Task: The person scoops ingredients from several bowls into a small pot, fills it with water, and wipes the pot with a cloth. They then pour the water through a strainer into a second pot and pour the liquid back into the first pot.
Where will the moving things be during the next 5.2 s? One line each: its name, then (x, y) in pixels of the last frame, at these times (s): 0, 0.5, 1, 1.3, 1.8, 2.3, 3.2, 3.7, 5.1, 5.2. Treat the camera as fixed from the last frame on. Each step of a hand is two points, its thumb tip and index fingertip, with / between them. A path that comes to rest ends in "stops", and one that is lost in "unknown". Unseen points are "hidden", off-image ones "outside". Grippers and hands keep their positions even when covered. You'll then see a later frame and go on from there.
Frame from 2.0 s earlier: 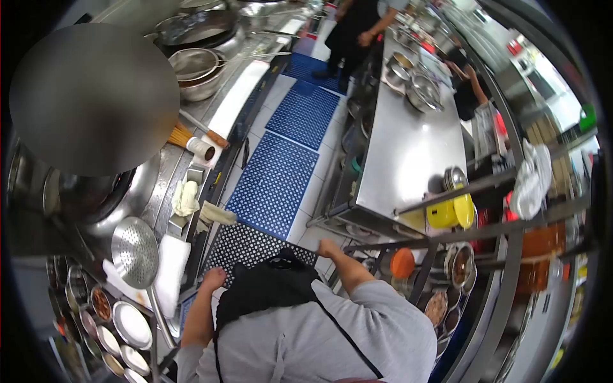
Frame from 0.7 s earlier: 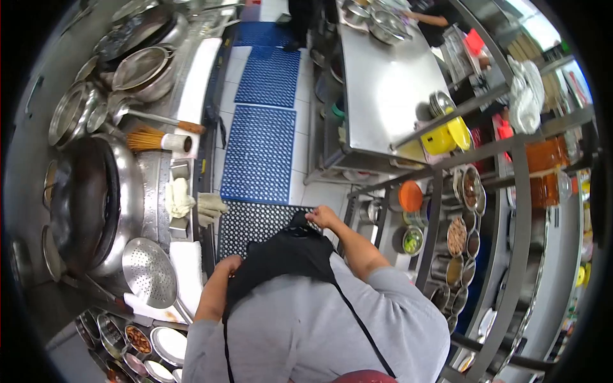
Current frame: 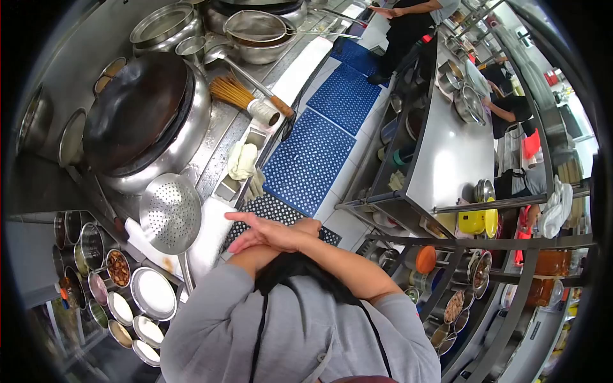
left hand: (312, 235)/(311, 232) (312, 251)/(301, 254) (280, 249)/(277, 249) (287, 228)/(281, 226) (346, 220)/(339, 223) (311, 181)/(308, 182) (308, 191)/(307, 190) (287, 220)/(283, 224) (271, 244)/(268, 246) (271, 242)/(269, 244)
right hand: (249, 217)/(227, 219) (333, 251)/(337, 253) (355, 247)/(353, 252) (423, 181)/(417, 187) (436, 179)/(432, 180) (433, 185)/(433, 185) (430, 195)/(430, 195) (353, 274)/(348, 276) (354, 284)/(350, 284) (358, 279)/(355, 279)

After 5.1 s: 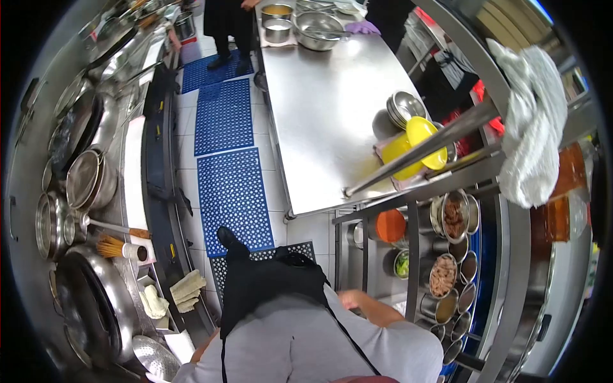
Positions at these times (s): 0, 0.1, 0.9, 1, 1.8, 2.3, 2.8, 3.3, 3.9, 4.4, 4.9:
left hand: (235, 325)/(236, 325) (233, 324)/(235, 324) (229, 308)/(231, 302) (228, 307)/(232, 302) (222, 325)/(220, 328) (219, 340)/(217, 341) (216, 287)/(219, 291) (201, 257)/(209, 262) (263, 266)/(271, 261) (268, 263)/(273, 267) (260, 229)/(275, 231)
right hand: (330, 304)/(329, 304) (331, 298)/(329, 297) (329, 286)/(324, 281) (329, 286)/(324, 282) (338, 298)/(336, 300) (341, 297)/(340, 303) (313, 262)/(310, 265) (320, 245)/(318, 249) (316, 266)/(309, 249) (284, 199)/(285, 198) (292, 178)/(294, 178)

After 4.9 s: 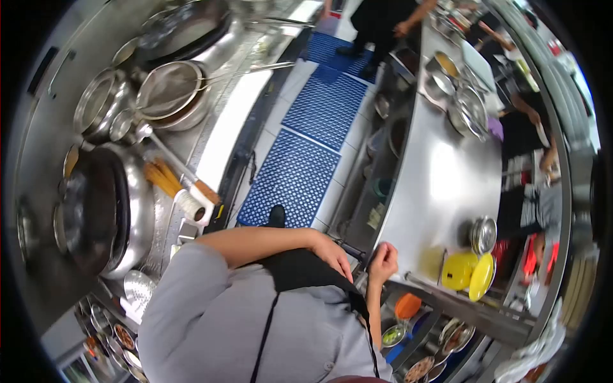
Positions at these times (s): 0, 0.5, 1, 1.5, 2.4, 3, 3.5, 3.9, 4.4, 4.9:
left hand: (342, 278)/(348, 281) (318, 235)/(322, 239) (248, 289)/(245, 290) (252, 297)/(252, 292) (237, 312)/(237, 310) (242, 328)/(243, 327) (235, 346)/(237, 347) (176, 382)/outside (168, 378)/outside outside
right hand: (385, 245)/(385, 244) (378, 242)/(380, 242) (336, 247)/(343, 241) (270, 284)/(273, 285) (242, 244)/(247, 242) (286, 222)/(285, 222) (226, 300)/(229, 296) (164, 382)/(155, 381) (143, 382)/(143, 381) (144, 381)/(145, 379)

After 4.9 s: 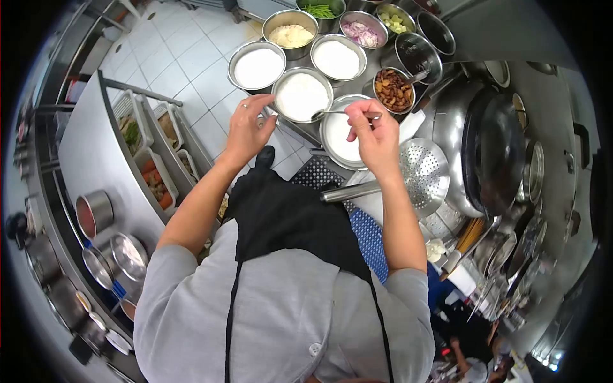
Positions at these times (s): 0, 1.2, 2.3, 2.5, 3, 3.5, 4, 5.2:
small metal spoon: (333, 112) (312, 91) (310, 31) (310, 33) (306, 35) (302, 34) hidden hidden
left hand: (273, 118)/(273, 99) (267, 104)/(269, 94) (268, 24)/(271, 20) (270, 23)/(274, 20) (269, 23)/(273, 21) (272, 22)/(275, 22) (282, 18)/(283, 21) (285, 22)/(291, 20)
right hand: (349, 110)/(348, 113) (311, 98)/(315, 93) (307, 24)/(310, 24) (302, 29)/(303, 27) (300, 29)/(302, 28) (294, 27)/(295, 22) (285, 41)/(286, 34) (295, 35)/(298, 33)

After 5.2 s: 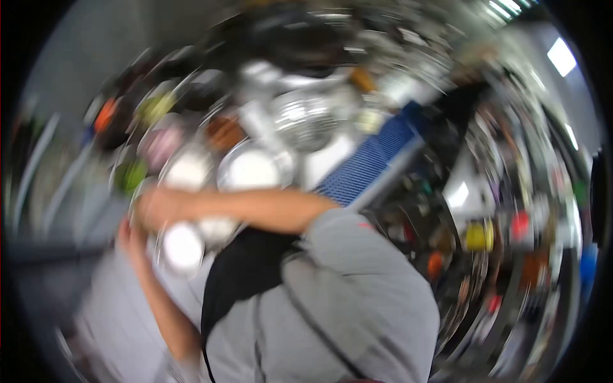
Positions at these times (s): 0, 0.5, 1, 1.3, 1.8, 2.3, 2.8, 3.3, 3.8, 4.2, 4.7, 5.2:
small metal spoon: hidden (148, 222) (149, 216) (156, 210) (160, 202) hidden hidden hidden (143, 205) (154, 201) (156, 192) (169, 211)
steel bowl of yellow powder: (146, 209) (149, 211) (151, 210) (151, 209) (153, 207) (155, 204) (152, 205) (154, 203) (151, 207) (152, 202) stops
right hand: (157, 221)/(155, 217) (152, 218)/(151, 216) (153, 214)/(151, 211) (161, 205)/(162, 204) (161, 199)/(165, 196) (160, 195)/(163, 193) (156, 194)/(161, 191) (148, 190)/(151, 191) (138, 196)/(143, 196) (149, 189)/(156, 189) (152, 190)/(162, 185) (170, 201)/(170, 197)

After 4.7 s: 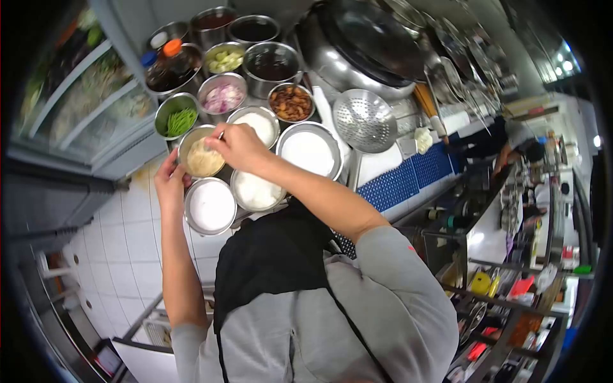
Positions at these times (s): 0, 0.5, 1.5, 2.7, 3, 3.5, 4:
small metal spoon: (209, 145) (216, 168) (216, 153) (222, 144) (215, 149) (204, 147) (234, 162)
steel bowl of yellow powder: (202, 152) (212, 140) (212, 139) (220, 135) stops
left hand: (183, 166)/(178, 149) (184, 172)/(175, 159) (184, 165)/(177, 154) (179, 160)/(177, 153) (177, 162)/(176, 158) (177, 166)/(179, 160) (167, 189)/(170, 181)
right hand: (206, 142)/(216, 140) (222, 158)/(222, 155) (227, 154)/(224, 150) (246, 145)/(240, 139) (234, 152)/(240, 147) (225, 155)/(228, 150) (256, 162)/(256, 159)

